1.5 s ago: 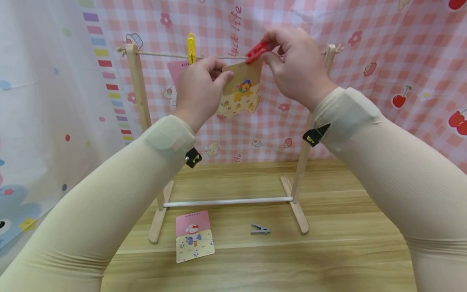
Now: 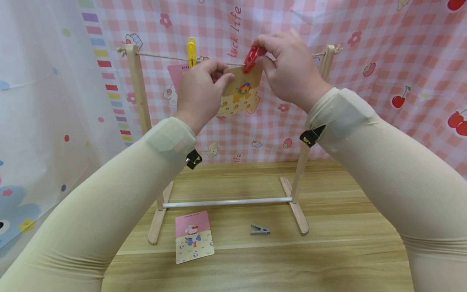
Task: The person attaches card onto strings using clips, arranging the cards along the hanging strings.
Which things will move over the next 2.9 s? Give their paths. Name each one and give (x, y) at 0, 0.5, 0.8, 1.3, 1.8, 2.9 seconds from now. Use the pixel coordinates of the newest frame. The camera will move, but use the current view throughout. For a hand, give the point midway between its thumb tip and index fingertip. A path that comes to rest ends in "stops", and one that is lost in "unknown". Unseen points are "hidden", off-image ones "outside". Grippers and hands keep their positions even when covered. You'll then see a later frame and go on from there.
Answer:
right hand: (249, 61) (250, 57) (250, 56) (250, 54) (250, 53) (258, 54)

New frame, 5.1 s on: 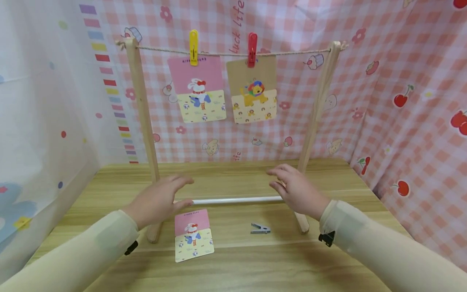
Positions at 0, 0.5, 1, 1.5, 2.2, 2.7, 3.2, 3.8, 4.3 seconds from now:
left hand: (195, 190) (192, 207) (191, 221) (189, 225) (188, 230) (188, 228) (189, 227) (189, 227) (191, 222)
right hand: (265, 177) (263, 191) (260, 207) (256, 219) (255, 227) (249, 223) stops

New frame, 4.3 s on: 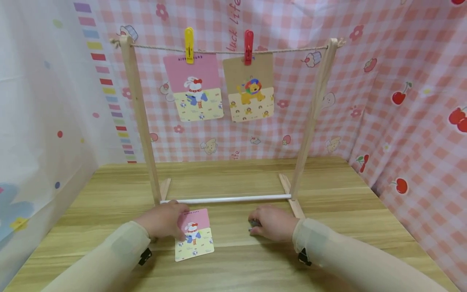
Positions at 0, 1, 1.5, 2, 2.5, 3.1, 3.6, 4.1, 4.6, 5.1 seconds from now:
pink and yellow rabbit card: (194, 234) (195, 236) (197, 235) (197, 234) (200, 232) (204, 229) (209, 224) (211, 219) (213, 211) (216, 205)
gray clothespin: (255, 225) (254, 223) (254, 221) (253, 218) (254, 215) (254, 212) (253, 208) (253, 202) (253, 197) (254, 193)
left hand: (190, 222) (190, 223) (190, 225) (192, 218) (195, 212) (199, 204) (201, 200) (203, 196) (205, 194) (207, 192)
right hand: (248, 224) (247, 223) (248, 223) (247, 218) (248, 216) (250, 211) (250, 207) (250, 202) (251, 196) (252, 191)

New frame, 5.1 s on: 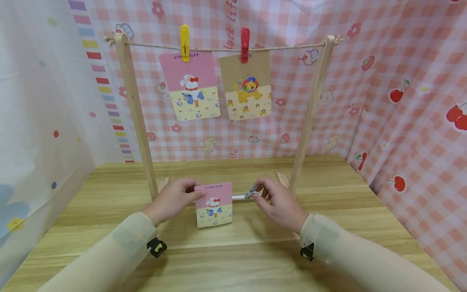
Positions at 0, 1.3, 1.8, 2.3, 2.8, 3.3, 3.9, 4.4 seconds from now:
pink and yellow rabbit card: (214, 204) (223, 185) (227, 181) (231, 171) (236, 164) (244, 155) (253, 141) (263, 132)
gray clothespin: (252, 192) (258, 180) (261, 170) (265, 159) (269, 152) (275, 143) (281, 131) (288, 117)
left hand: (205, 191) (208, 182) (213, 174) (218, 166) (223, 158) (231, 150) (240, 136) (250, 124)
right hand: (250, 190) (256, 179) (260, 169) (265, 161) (269, 152) (274, 143) (281, 131) (290, 118)

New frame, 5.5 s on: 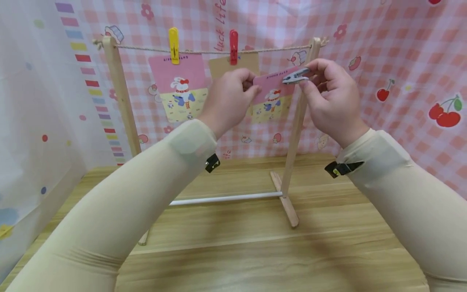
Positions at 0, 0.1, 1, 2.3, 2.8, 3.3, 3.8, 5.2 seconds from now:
pink and yellow rabbit card: (272, 97) (273, 95) (279, 82) (274, 80) stops
gray clothespin: (295, 77) (297, 72) (301, 49) (293, 46) (291, 49) stops
left hand: (259, 90) (260, 86) (266, 71) (264, 70) (264, 73) stops
right hand: (298, 77) (299, 73) (302, 51) (294, 47) (291, 51) (290, 55) (288, 51) (289, 47)

